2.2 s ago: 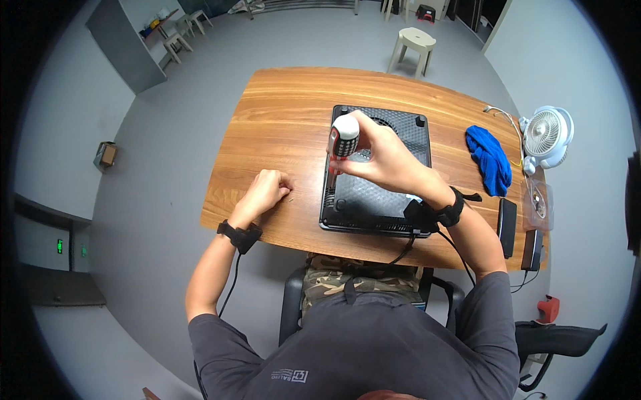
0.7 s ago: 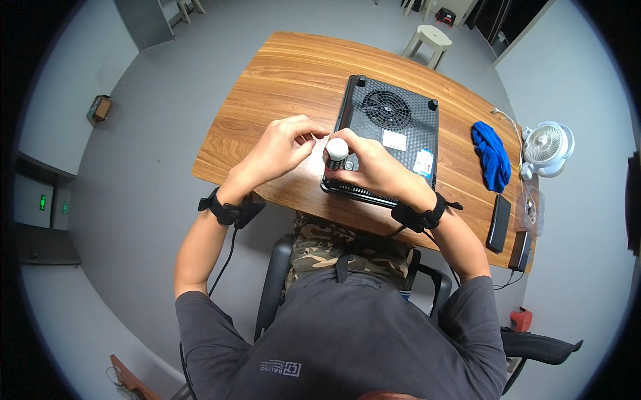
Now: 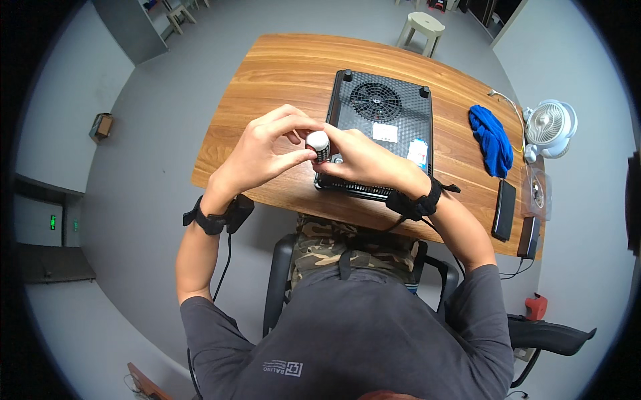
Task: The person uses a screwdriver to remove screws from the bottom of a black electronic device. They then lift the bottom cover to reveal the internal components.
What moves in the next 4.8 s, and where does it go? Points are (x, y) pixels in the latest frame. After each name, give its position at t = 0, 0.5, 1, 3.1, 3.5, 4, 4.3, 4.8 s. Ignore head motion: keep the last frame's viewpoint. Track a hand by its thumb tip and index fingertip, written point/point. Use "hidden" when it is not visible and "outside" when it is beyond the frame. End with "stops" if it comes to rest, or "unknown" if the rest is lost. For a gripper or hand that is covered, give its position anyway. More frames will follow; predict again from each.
screwdriver with white, red and black handle: (320, 149) (310, 145) (313, 143) (307, 156) (304, 160) (309, 156) stops
left hand: (311, 155)/(319, 129) (317, 154)/(312, 123) (313, 151)/(309, 127) (311, 168)/(295, 142) (307, 171)/(294, 144) (306, 166)/(306, 138) (306, 161)/(300, 136) (307, 162)/(300, 135)
right hand: (316, 169)/(314, 140) (311, 165)/(313, 140) (312, 166)/(312, 140) (310, 173)/(311, 154) (307, 176)/(306, 158) (309, 172)/(312, 151) stops

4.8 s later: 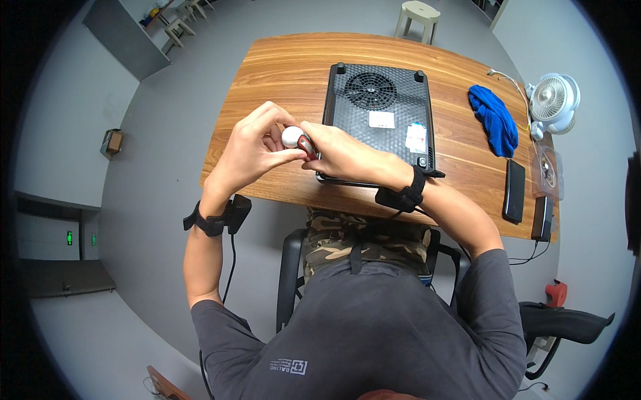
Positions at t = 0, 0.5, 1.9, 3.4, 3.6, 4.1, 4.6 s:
left hand: (303, 153)/(293, 128) (301, 153)/(293, 129) (310, 147)/(289, 128) (309, 146)/(304, 122) (319, 149)/(302, 127) (315, 149)/(306, 124) (314, 146)/(298, 127)

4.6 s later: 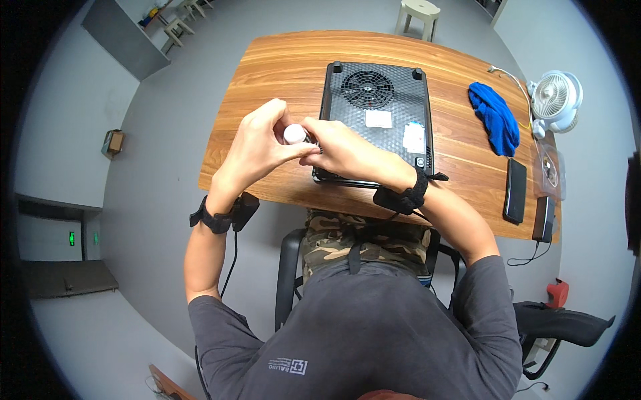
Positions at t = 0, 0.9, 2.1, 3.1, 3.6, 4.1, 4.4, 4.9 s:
screwdriver with white, red and black handle: (299, 137) (298, 142) (317, 134) (332, 115) (343, 37) (337, 28) (335, 29) (336, 34)
left hand: (308, 147)/(291, 128) (304, 147)/(290, 127) (305, 170)/(309, 165) (302, 173)/(305, 171) (303, 77)/(308, 70) (325, 35)/(331, 25) (328, 34)/(336, 15) (331, 38)/(336, 20)
right hand: (301, 160)/(301, 136) (302, 164)/(303, 145) (313, 152)/(320, 133) (325, 140)/(332, 118) (335, 56)/(340, 40) (328, 38)/(331, 25) (329, 44)/(327, 29) (332, 49)/(329, 33)

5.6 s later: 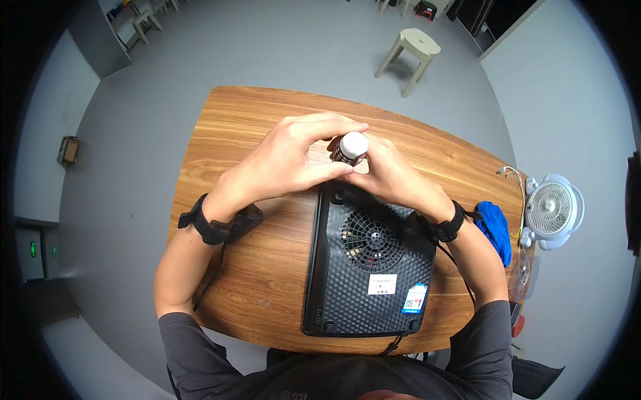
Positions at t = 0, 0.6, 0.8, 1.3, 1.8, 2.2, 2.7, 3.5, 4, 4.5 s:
left hand: (346, 169)/(358, 129) (358, 159)/(353, 123) (358, 157)/(351, 122) (353, 163)/(364, 124) (353, 160)/(360, 123) (352, 160)/(355, 123) (350, 161)/(348, 128) (349, 168)/(354, 130) stops
right hand: (339, 173)/(338, 148) (338, 171)/(340, 141) (338, 167)/(339, 139) (336, 168)/(338, 140) (337, 169)/(338, 138) (336, 169)/(338, 132) (335, 166)/(333, 136) (337, 170)/(332, 143) (337, 173)/(336, 151) (337, 173)/(336, 150)

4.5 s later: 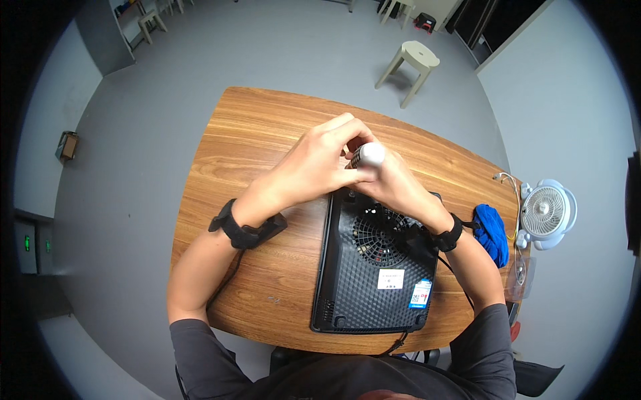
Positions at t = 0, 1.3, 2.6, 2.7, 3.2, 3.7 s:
screwdriver with white, red and black handle: (366, 158) (375, 170) (341, 166) (336, 160) (337, 152) (345, 147)
left hand: (369, 174)/(370, 142) (375, 181)/(385, 149) (340, 174)/(345, 148) (337, 170)/(341, 143) (340, 162)/(342, 134) (349, 159)/(352, 130)
right hand: (353, 176)/(352, 154) (432, 203)/(433, 190) (422, 195)/(426, 184) (424, 195)/(425, 184) (431, 202)/(424, 188) (431, 207)/(423, 192)

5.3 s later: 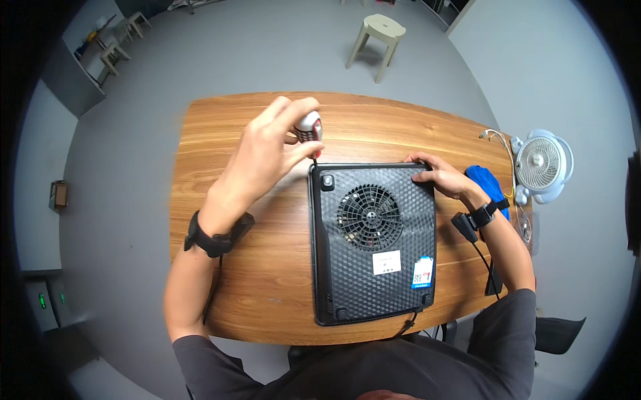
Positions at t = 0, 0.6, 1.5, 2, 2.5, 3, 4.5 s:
screwdriver with white, red and black handle: (309, 131) (322, 141) (327, 141) (328, 136) (329, 142) (329, 144) (319, 151)
left hand: (316, 142)/(318, 106) (334, 152)/(331, 121) (340, 148)/(330, 127) (343, 137)/(328, 124) (342, 148)/(332, 127) (343, 155)/(332, 122) (344, 165)/(332, 135)

